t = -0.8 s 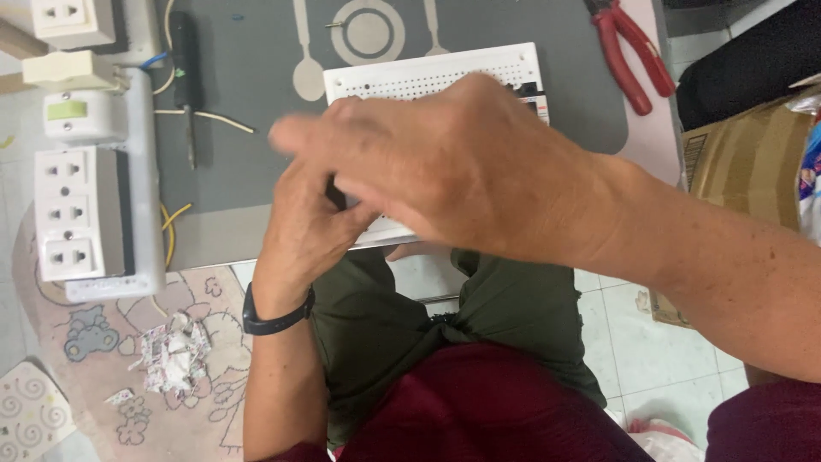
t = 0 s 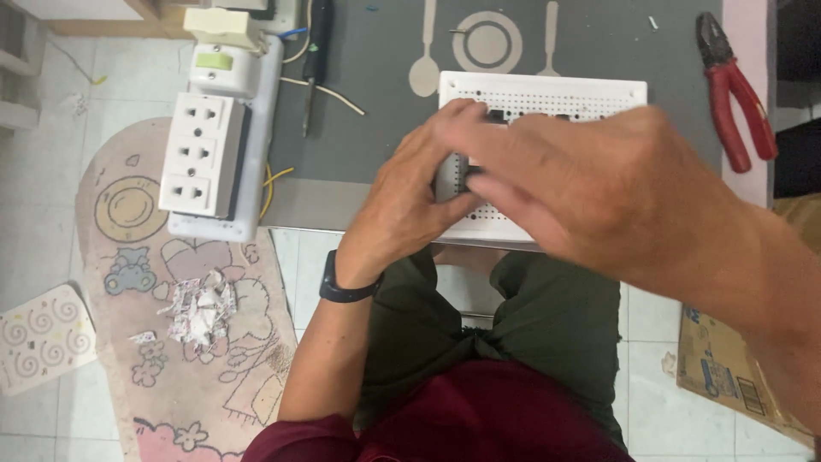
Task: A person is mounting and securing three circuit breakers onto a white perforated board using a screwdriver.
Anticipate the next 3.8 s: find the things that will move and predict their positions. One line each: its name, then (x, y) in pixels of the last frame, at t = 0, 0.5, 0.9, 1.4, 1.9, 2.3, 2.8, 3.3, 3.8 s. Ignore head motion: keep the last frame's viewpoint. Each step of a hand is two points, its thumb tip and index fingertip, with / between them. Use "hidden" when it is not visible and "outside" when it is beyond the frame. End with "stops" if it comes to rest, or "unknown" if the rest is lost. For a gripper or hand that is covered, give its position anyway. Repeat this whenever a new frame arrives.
screwdriver with black and blue handle: hidden (782, 187) (712, 173) (724, 161) (720, 167) (699, 169) (774, 183) (752, 170) (774, 194)
right hand: (478, 168)/(457, 133) (752, 144)/(776, 113) (691, 179)/(684, 118) (659, 142)/(679, 106) (650, 149)/(675, 112) (677, 183)/(672, 101) (724, 151)/(746, 124) (682, 151)/(715, 112) (703, 169)/(732, 134)

